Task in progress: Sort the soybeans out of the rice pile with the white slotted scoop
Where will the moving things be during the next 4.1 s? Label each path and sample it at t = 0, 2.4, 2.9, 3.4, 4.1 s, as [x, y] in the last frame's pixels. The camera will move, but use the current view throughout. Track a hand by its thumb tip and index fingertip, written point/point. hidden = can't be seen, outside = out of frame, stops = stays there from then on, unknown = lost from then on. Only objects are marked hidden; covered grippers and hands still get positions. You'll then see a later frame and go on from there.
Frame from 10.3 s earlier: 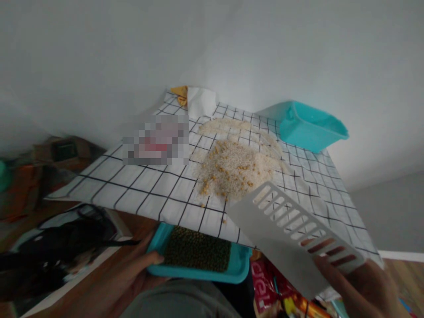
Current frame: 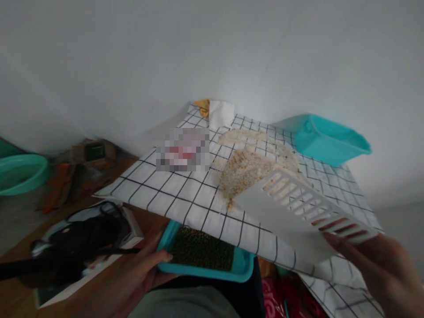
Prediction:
white slotted scoop: [301, 215] [321, 225] [326, 231] [334, 252] [333, 258]
right hand: [323, 233]/[313, 227] [344, 248]/[331, 243] [352, 258]/[335, 249] [365, 278]/[349, 278] [366, 280]/[342, 268]

